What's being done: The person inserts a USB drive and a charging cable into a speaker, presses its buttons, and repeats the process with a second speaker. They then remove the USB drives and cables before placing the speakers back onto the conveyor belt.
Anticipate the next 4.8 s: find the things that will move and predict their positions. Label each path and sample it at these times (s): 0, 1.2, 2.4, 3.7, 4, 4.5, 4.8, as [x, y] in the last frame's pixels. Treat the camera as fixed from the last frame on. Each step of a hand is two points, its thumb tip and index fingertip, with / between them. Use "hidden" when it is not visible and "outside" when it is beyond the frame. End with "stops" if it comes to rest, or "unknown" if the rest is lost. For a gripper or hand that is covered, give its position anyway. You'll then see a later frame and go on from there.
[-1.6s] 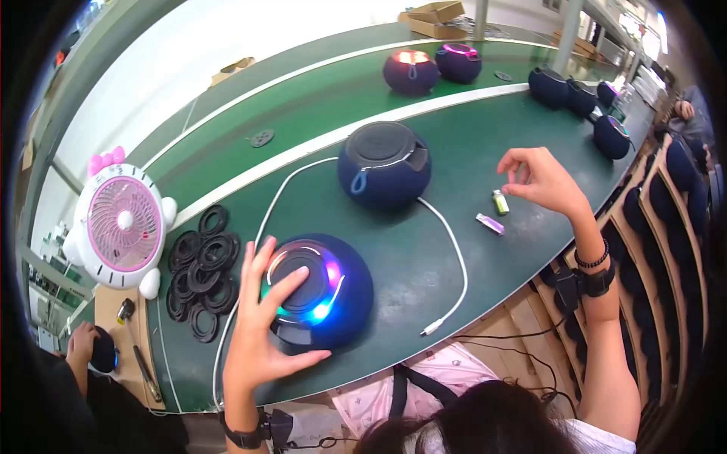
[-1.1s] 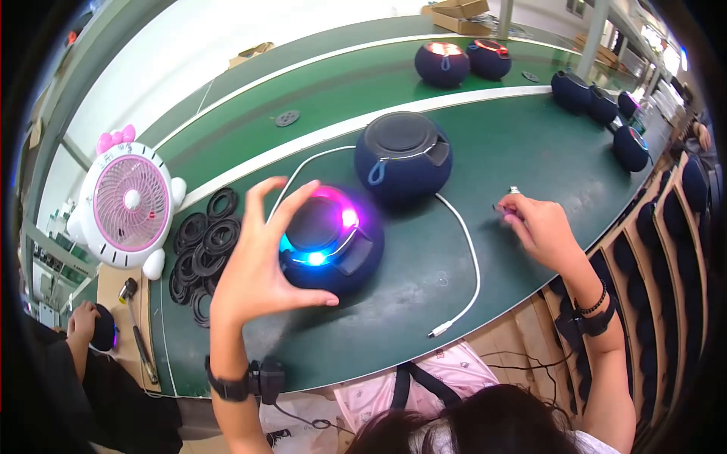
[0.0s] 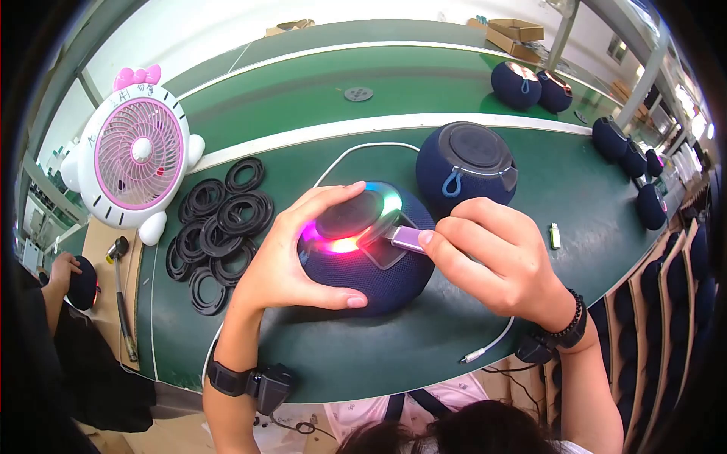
round navy speaker with light ring: [466, 169] [466, 169] [466, 169] [474, 206] stops
purple USB drive: [408, 238] [428, 240] [431, 274] stops
green USB drive: [554, 236] [554, 236] [555, 235] [515, 214] [520, 209] [511, 216] [500, 215]
left hand: [359, 308]/[363, 188] [365, 308]/[363, 187] [381, 329]/[369, 165] [454, 241]/[511, 160] stops
right hand: [442, 252]/[441, 243] [443, 254]/[440, 230] [548, 238]/[562, 208] [554, 200]/[539, 204] [552, 208]/[553, 202] [536, 225]/[543, 214] [528, 226]/[537, 221]

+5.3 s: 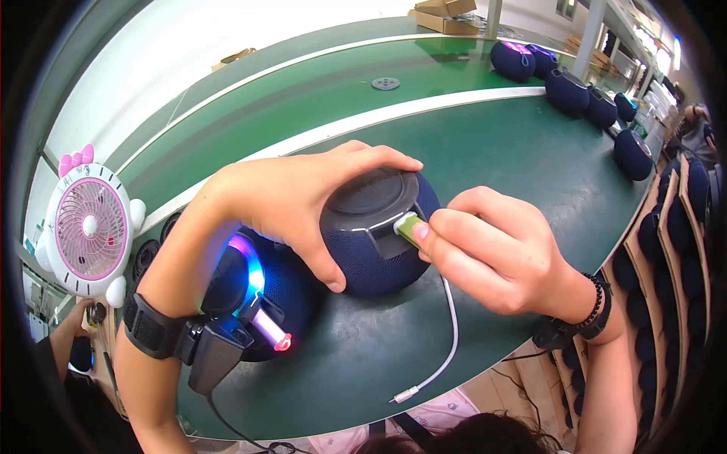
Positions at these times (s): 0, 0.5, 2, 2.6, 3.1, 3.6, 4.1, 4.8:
green USB drive: [410, 228] [408, 231] [469, 246] [448, 249] [446, 262] [427, 278] [421, 272] [422, 239]
left hand: [331, 282]/[412, 166] [331, 281]/[411, 164] [325, 280]/[408, 159] [381, 216]/[405, 164] [378, 208]/[374, 171] [376, 203]/[376, 171] [374, 206]/[376, 171] [345, 280]/[408, 158]
right hand: [437, 245]/[446, 246] [438, 260]/[438, 248] [499, 234]/[471, 228] [461, 255]/[462, 240] [451, 271]/[454, 254] [442, 285]/[462, 296] [438, 280]/[459, 293] [441, 257]/[448, 255]

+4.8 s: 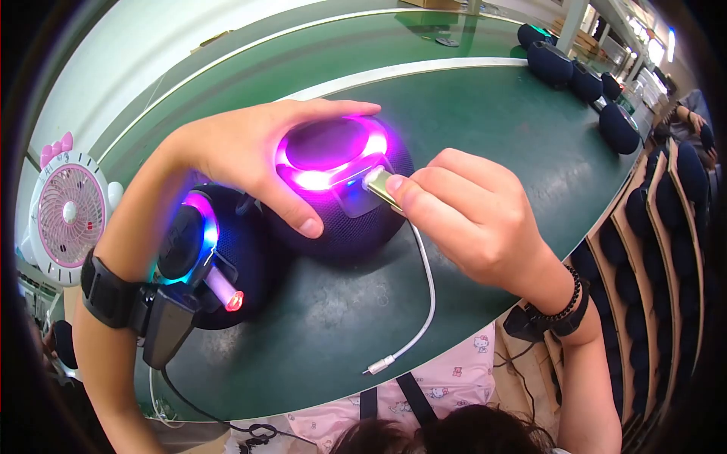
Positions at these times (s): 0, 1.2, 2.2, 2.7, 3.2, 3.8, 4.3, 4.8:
round navy speaker with light ring: [216, 259] [204, 263] [215, 276] [215, 278] [211, 278] [196, 251] [205, 243] [207, 242]
round navy speaker with light ring: [343, 187] [321, 195] [321, 195] [321, 195] [321, 195] [321, 195] [329, 181] [339, 137]
green USB drive: [384, 186] [364, 219] stops
white charging cable: [431, 284] [427, 259] [269, 290] [376, 261] [301, 285] [330, 278] stops
left hand: [303, 234]/[371, 108] [227, 333]/[194, 201] [248, 328]/[182, 226] [245, 322]/[184, 227] [250, 333]/[179, 226] [215, 305]/[172, 215] [226, 298]/[175, 229] [223, 294]/[182, 225]
right hand: [406, 205]/[412, 199] [381, 360]/[378, 336] [279, 335]/[262, 316] [266, 337]/[260, 328] [286, 330]/[276, 328] [342, 162]/[352, 137] [378, 227]/[337, 97] [358, 176]/[365, 68]

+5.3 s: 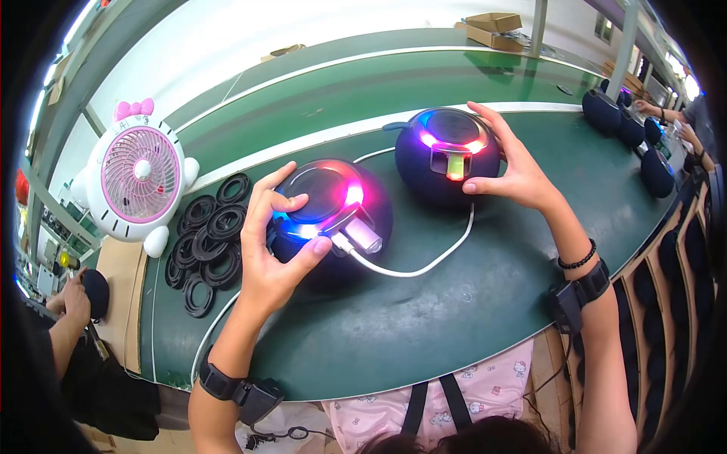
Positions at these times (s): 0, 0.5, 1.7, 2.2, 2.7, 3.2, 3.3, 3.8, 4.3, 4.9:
round navy speaker with light ring: [331, 220] [330, 220] [344, 237] stops
white charging cable: [423, 271] [423, 271] [408, 238] [478, 179] [490, 188] [522, 193] [512, 200] [490, 196] [486, 196] [464, 168]
left hand: [330, 243]/[299, 208] [331, 239]/[301, 212] [336, 272]/[319, 228] [340, 276]/[324, 223] [352, 269]/[333, 208] [353, 226]/[326, 207] [345, 221]/[327, 209] [349, 228]/[332, 212] [353, 229]/[331, 207] [349, 233]/[330, 211]
right hand: [462, 191]/[470, 107] [464, 181]/[481, 90] [396, 259]/[431, 240] [463, 172]/[473, 174] [473, 183]/[487, 186] [506, 182]/[520, 189] [496, 187]/[510, 193] [485, 189]/[498, 198] [480, 188]/[494, 192] [472, 173]/[481, 154]

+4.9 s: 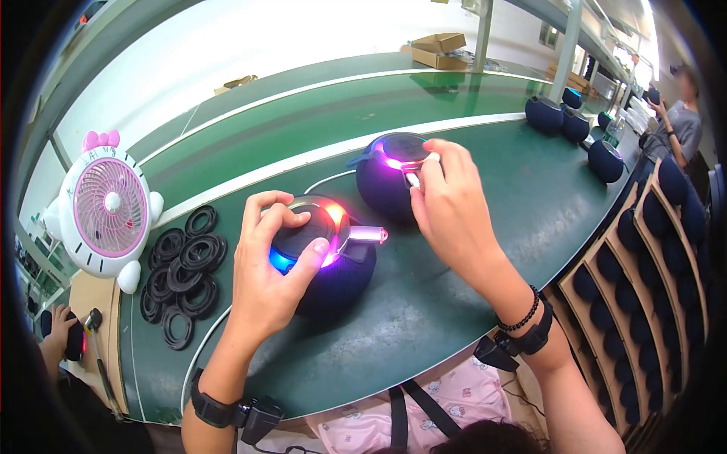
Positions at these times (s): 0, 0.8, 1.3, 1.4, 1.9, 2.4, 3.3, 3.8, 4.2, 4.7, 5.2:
round navy speaker with light ring: [318, 257] [321, 255] [316, 258] [316, 257] [315, 257] [315, 257] [315, 257] [314, 256] [321, 251] [341, 243] [331, 248]
white charging cable: [415, 183] [420, 199] [420, 199] [420, 199] [440, 200] [436, 191] [424, 180] [477, 240] stops
left hand: [320, 247]/[300, 230] [321, 246]/[298, 226] [277, 268]/[285, 231] [294, 277]/[287, 236] [329, 169]/[322, 119] [395, 186]/[401, 137] [407, 187]/[420, 137] [309, 217]/[305, 203] [295, 189]/[311, 196] [335, 304]/[344, 182] [326, 220]/[316, 182]
right hand: [422, 186]/[428, 169] [405, 195]/[409, 179] [415, 194]/[412, 179] [415, 195]/[413, 178] [429, 194]/[428, 181] [457, 208]/[457, 197] [432, 202]/[436, 196] [431, 169]/[442, 143] [453, 136]/[453, 129] [431, 233]/[448, 210] [360, 241]/[391, 271]

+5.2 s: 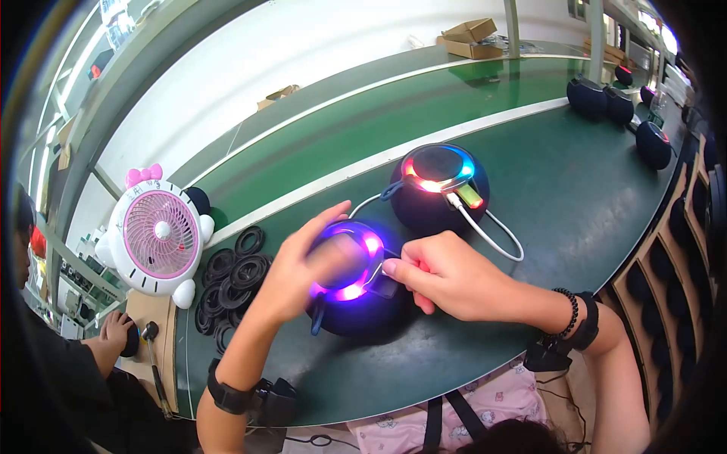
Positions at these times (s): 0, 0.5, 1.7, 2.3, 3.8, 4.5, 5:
round navy speaker with light ring: [359, 277] [360, 286] [315, 152] [388, 109] stops
round navy speaker with light ring: [440, 191] [440, 191] [440, 191] [440, 191] [404, 247] stops
purple USB drive: [392, 263] [400, 277] [520, 193] stops
white charging cable: [510, 257] [510, 257] [510, 257] [510, 257] [492, 207] stops
left hand: [352, 251]/[347, 207] [330, 247]/[346, 226] [306, 169]/[281, 132] [392, 125]/[386, 89] [390, 229]/[390, 192] [378, 212]/[389, 192] [382, 212]/[390, 192]
right hand: [387, 269]/[420, 295] [401, 264]/[413, 298] [528, 191]/[535, 205] [513, 207]/[519, 193] [450, 277]/[474, 265] [449, 276]/[475, 263] [454, 280]/[472, 256]

